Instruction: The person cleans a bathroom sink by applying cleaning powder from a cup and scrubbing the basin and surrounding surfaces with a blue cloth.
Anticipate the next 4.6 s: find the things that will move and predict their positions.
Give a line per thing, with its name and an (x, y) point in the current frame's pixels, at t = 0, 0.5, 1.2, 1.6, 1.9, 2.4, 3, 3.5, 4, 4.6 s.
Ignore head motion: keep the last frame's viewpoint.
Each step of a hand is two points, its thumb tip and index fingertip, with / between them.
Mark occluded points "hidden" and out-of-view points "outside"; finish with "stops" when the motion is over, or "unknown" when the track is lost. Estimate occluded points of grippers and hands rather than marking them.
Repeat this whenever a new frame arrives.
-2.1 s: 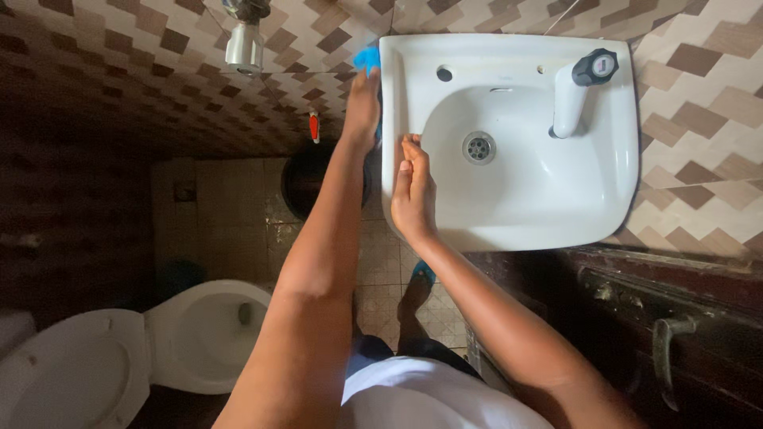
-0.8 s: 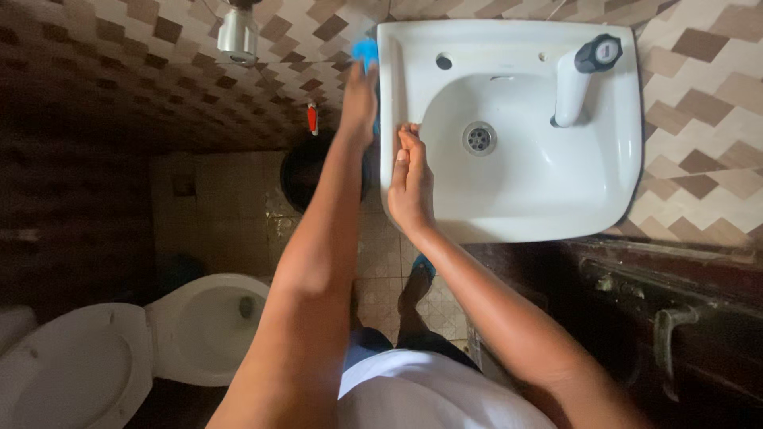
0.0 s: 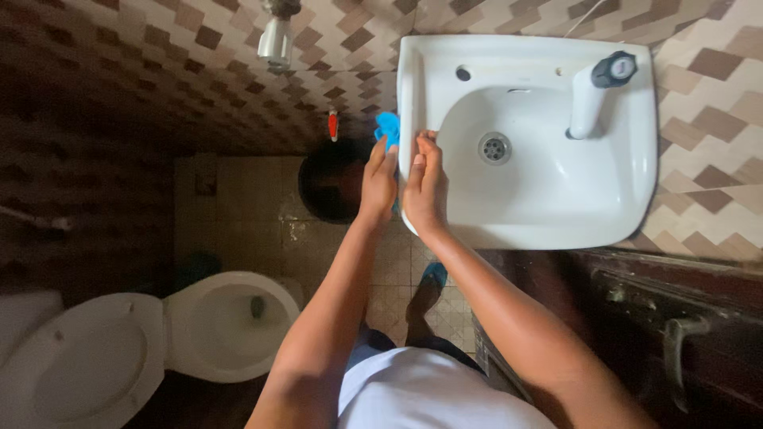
blue cloth: (387, 130) (388, 116) (385, 144) (386, 114) (383, 168) (386, 139) (381, 126) (380, 133) (376, 176) (375, 177)
left hand: (394, 145)/(395, 131) (392, 131)/(397, 118) (389, 161)/(398, 149) (390, 129)/(400, 121) (387, 181)/(389, 165) (389, 147)/(401, 143) (383, 139)/(396, 135) (385, 150)/(387, 141) (385, 192)/(385, 179) (381, 186)/(389, 181)

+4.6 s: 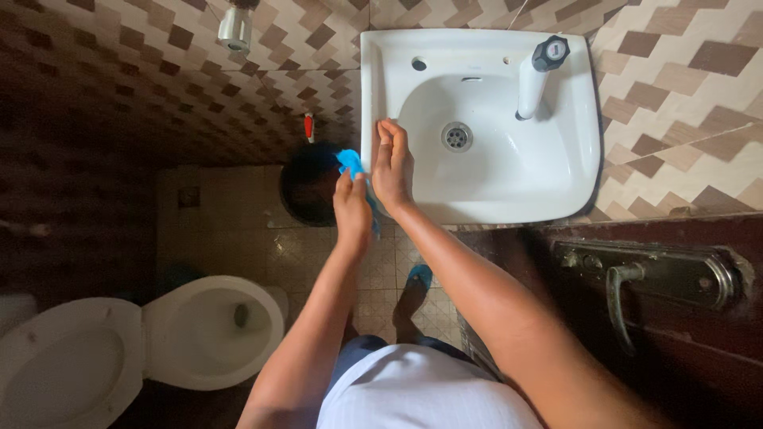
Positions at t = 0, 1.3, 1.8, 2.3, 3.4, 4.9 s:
blue cloth: (352, 166) (348, 182) (351, 162) (348, 162) (437, 192) (474, 207)
left hand: (357, 173)/(365, 169) (357, 184)/(363, 183) (371, 172)/(350, 156) (365, 167)/(350, 157) (413, 192)/(403, 173) (374, 164)/(349, 125)
right hand: (387, 136)/(384, 124) (427, 171)/(428, 157) (433, 178)/(432, 165) (428, 180)/(426, 167) (451, 179)/(440, 167) (461, 220)/(461, 210)

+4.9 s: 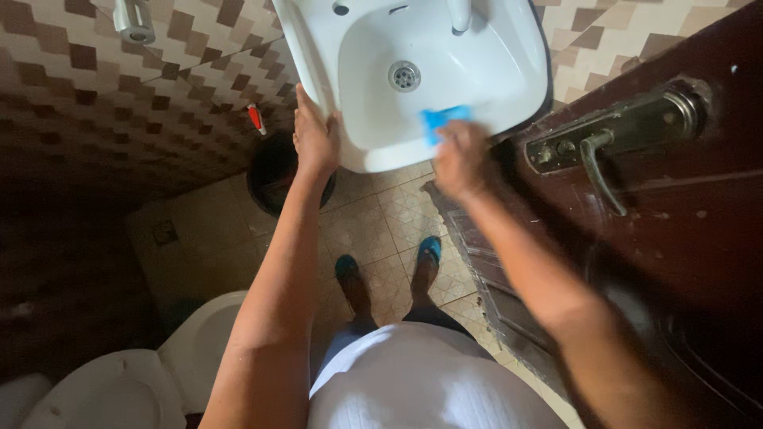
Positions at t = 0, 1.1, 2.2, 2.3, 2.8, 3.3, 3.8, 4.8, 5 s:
blue cloth: (445, 122) (377, 118) (428, 112) (449, 102) (404, 136) (403, 77) (428, 69) (425, 103) (452, 70)
left hand: (333, 117)/(294, 86) (330, 112)/(293, 81) (327, 86)/(288, 60) (325, 84)/(287, 58) (316, 74)/(284, 45) (317, 66)/(289, 33) stops
right hand: (437, 140)/(434, 130) (373, 139)/(378, 138) (435, 127)/(428, 123) (452, 109)/(455, 121) (397, 136)/(402, 139) (380, 115)/(393, 75) (406, 108)/(416, 73) (418, 133)/(415, 118) (429, 99)/(430, 92)

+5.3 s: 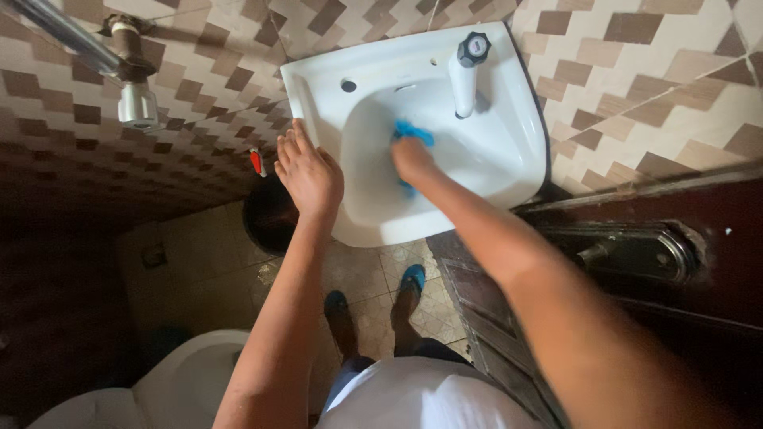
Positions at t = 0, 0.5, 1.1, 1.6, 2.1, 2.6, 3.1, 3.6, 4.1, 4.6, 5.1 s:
right hand: (402, 154)/(402, 154) (405, 131)/(402, 129) (409, 145)/(403, 135) (405, 158)/(405, 158) (416, 154)/(414, 151) (408, 141)/(406, 141) (399, 151)/(403, 149) (411, 139)/(412, 137) (407, 150)/(404, 150) (406, 147)/(401, 146) (409, 135)/(409, 130)

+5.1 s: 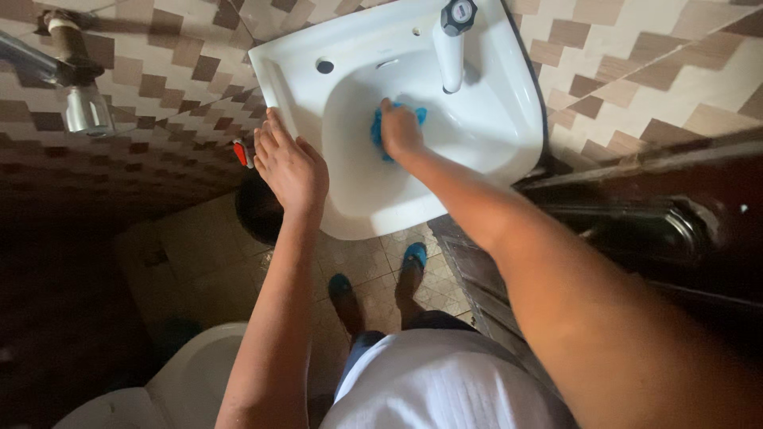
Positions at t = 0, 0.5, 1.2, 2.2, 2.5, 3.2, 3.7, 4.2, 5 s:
blue cloth: (391, 127) (396, 121) (398, 118) (398, 119) (382, 127) (381, 131) (333, 142) (383, 13) (408, 15)
right hand: (391, 112)/(390, 106) (391, 127)/(386, 123) (388, 125)/(383, 124) (398, 123)/(395, 122) (393, 115)/(396, 109) (389, 117)/(391, 108) (333, 144)/(333, 131) (362, 29)/(359, 17) (378, 45)/(381, 22)

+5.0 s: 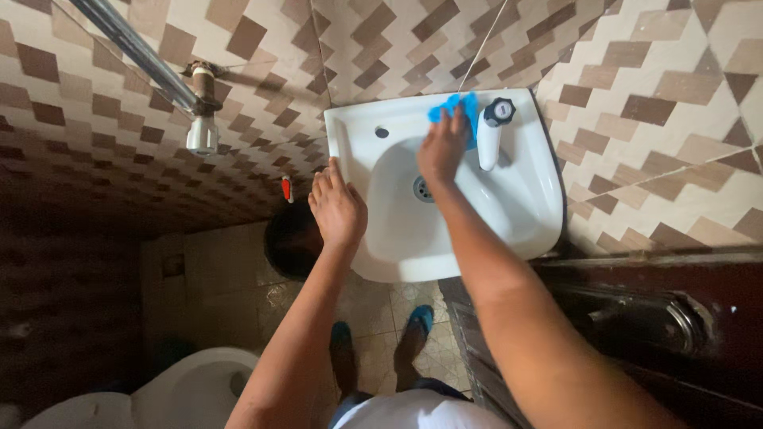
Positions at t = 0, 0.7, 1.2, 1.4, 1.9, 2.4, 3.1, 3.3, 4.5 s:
blue cloth: (457, 116) (390, 126) (365, 158) (371, 124) (358, 148) (456, 102) (456, 117) (399, 129) (473, 227)
right hand: (428, 132)/(434, 116) (378, 148)/(378, 132) (358, 181)/(356, 166) (351, 145)/(349, 136) (347, 165)/(346, 160) (426, 116)/(425, 112) (432, 131)/(432, 120) (385, 146)/(384, 133) (445, 238)/(452, 235)

